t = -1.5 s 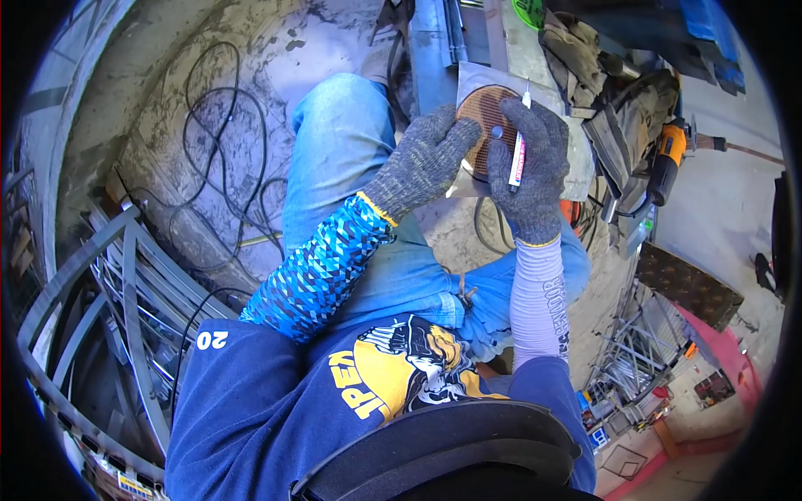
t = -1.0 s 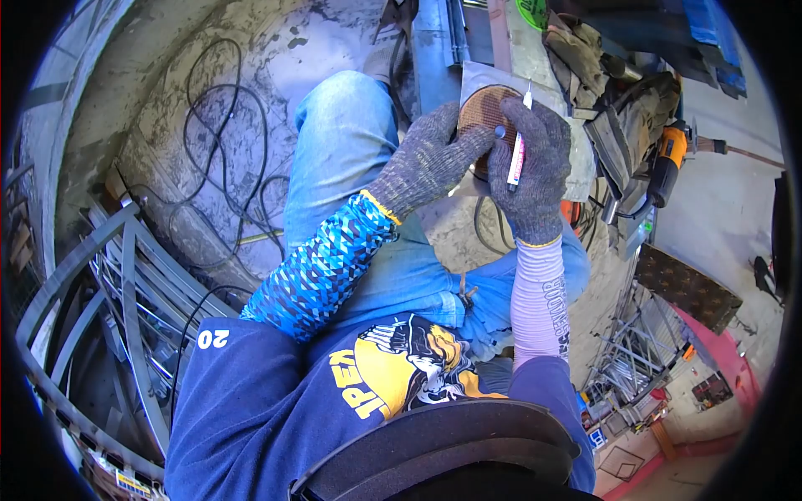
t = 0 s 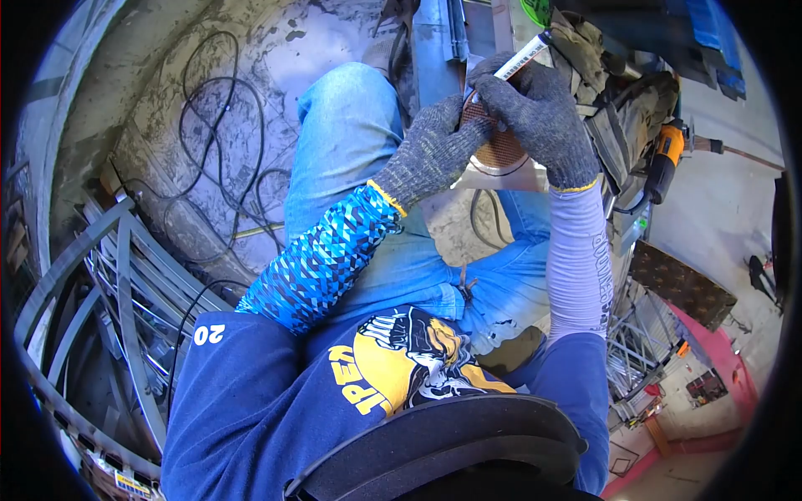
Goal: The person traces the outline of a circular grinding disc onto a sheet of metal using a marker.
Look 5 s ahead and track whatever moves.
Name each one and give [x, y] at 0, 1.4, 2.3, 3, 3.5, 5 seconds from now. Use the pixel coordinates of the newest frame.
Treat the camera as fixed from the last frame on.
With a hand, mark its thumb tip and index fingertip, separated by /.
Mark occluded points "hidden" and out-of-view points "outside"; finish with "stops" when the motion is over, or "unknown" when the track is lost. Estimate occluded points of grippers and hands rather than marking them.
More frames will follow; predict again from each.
brown grinding disc: [499, 130] [501, 126] [501, 129] [552, 143] [575, 192] [578, 196]
white marker pen: [514, 64] [515, 47] [576, 149] [563, 190] [585, 237] [584, 243]
left hand: [488, 122]/[485, 115] [491, 126]/[485, 116] [490, 128]/[486, 120] [453, 130]/[455, 129] [473, 112]/[463, 104] [432, 137]/[432, 134]
right hand: [477, 81]/[474, 75] [477, 62]/[478, 64] [550, 124]/[564, 96] [558, 176]/[567, 164] [583, 216]/[588, 202] [583, 221]/[589, 206]

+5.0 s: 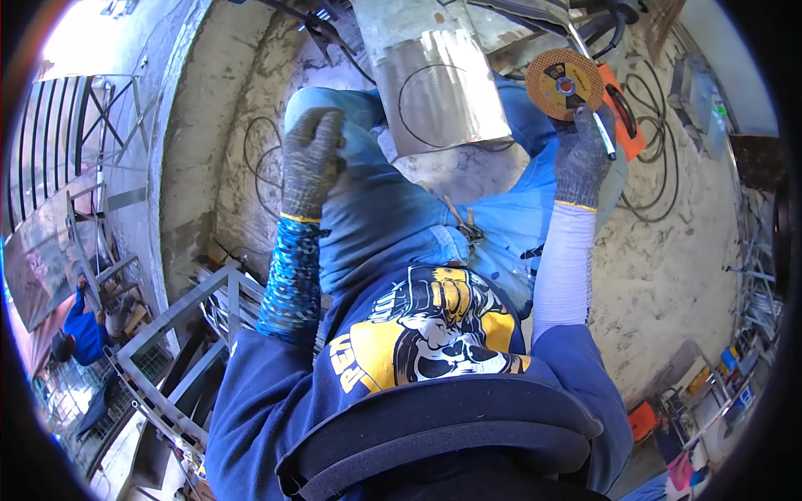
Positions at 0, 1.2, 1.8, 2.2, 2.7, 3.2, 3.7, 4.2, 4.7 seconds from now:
brown grinding disc: [564, 85] [443, 109] stops
white marker pen: [603, 134] [534, 147] [514, 153] [495, 166] [456, 193] [468, 198] [369, 148] [355, 142] [352, 142]
left hand: [335, 116]/[345, 114] [344, 156]/[349, 119] [428, 167]/[433, 125] [423, 195]/[448, 148] [425, 225]/[434, 168] [448, 220]/[447, 197] [360, 171]/[363, 164] [344, 166]/[354, 166] [345, 164]/[353, 162]
right hand: [580, 107]/[584, 88] [503, 136]/[507, 106] [489, 151]/[478, 143] [462, 176]/[454, 168] [428, 215]/[421, 199] [465, 190]/[460, 188] [488, 269]/[497, 262] [488, 262]/[490, 248] [502, 253]/[507, 247]

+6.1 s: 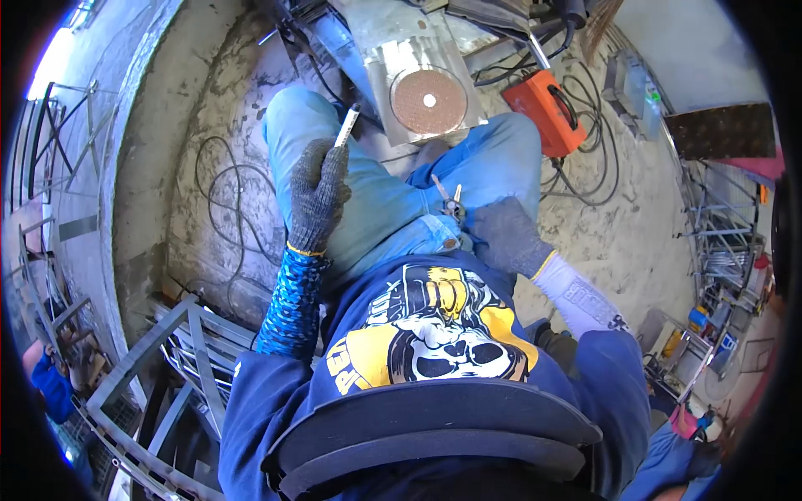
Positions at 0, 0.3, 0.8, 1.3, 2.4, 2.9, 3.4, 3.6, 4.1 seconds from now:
brown grinding disc: [429, 101] [429, 101] [429, 101] [429, 101] [429, 101] [429, 105] [431, 102] [431, 100] [435, 117]
white marker pen: [346, 129] [347, 131] [373, 22] outside hidden hidden hidden hidden hidden
left hand: [339, 152]/[345, 151] [340, 153]/[344, 150] [354, 46]/[353, 31] [404, 12]/outside outside [420, 139]/[424, 74] [423, 133]/[422, 70] [413, 112]/[395, 50] [422, 148]/[436, 120]
right hand: [479, 244]/[479, 235] [475, 244]/[476, 234] [474, 240]/[473, 231] [472, 229]/[470, 221] [488, 185]/[487, 183] [482, 187]/[481, 185] stops

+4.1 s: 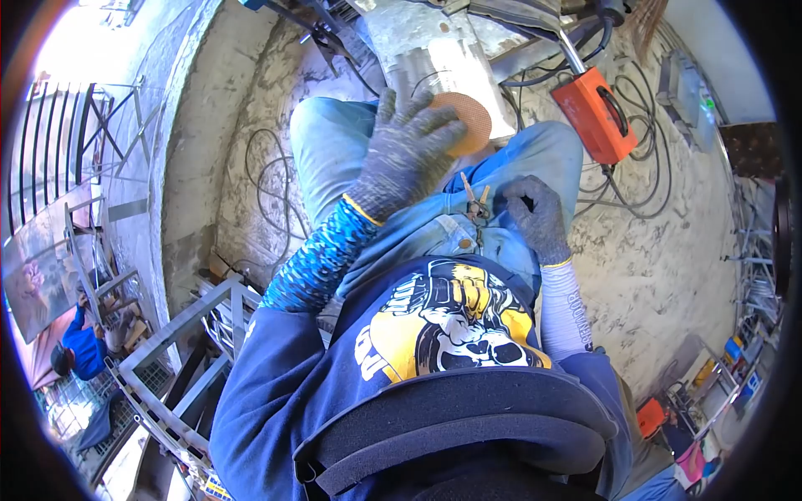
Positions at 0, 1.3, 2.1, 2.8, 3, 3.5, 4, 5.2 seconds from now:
brown grinding disc: [457, 124] [454, 111] [453, 109] [452, 107] [452, 107] [444, 107] stops
left hand: [446, 155]/[459, 127] [445, 147]/[424, 83] [441, 143]/[419, 89] [429, 130]/[404, 86] [420, 131]/[406, 92] [415, 127]/[407, 93] stops
right hand: [509, 198]/[508, 195] [517, 170]/[519, 150] [480, 128]/[478, 84] [487, 124]/[486, 82] [489, 125]/[487, 87] [478, 123]/[475, 89] stops

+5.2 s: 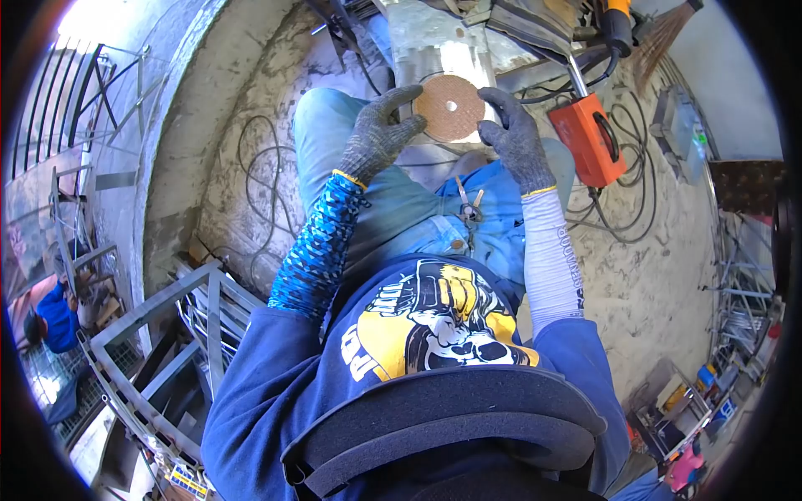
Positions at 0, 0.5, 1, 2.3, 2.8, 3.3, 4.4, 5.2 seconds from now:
left hand: [422, 124]/[417, 94] [421, 123]/[417, 94] [423, 121]/[416, 91] [422, 123]/[418, 92] [421, 121]/[418, 91] [425, 121]/[409, 81] [344, 93]/[333, 76] [358, 101]/[349, 88]
right hand: [480, 127]/[481, 95] [479, 125]/[481, 94] [479, 126]/[480, 95] [480, 126]/[479, 95] [479, 124]/[480, 92] [479, 126]/[483, 89] [555, 137]/[564, 122] [548, 148]/[556, 132]

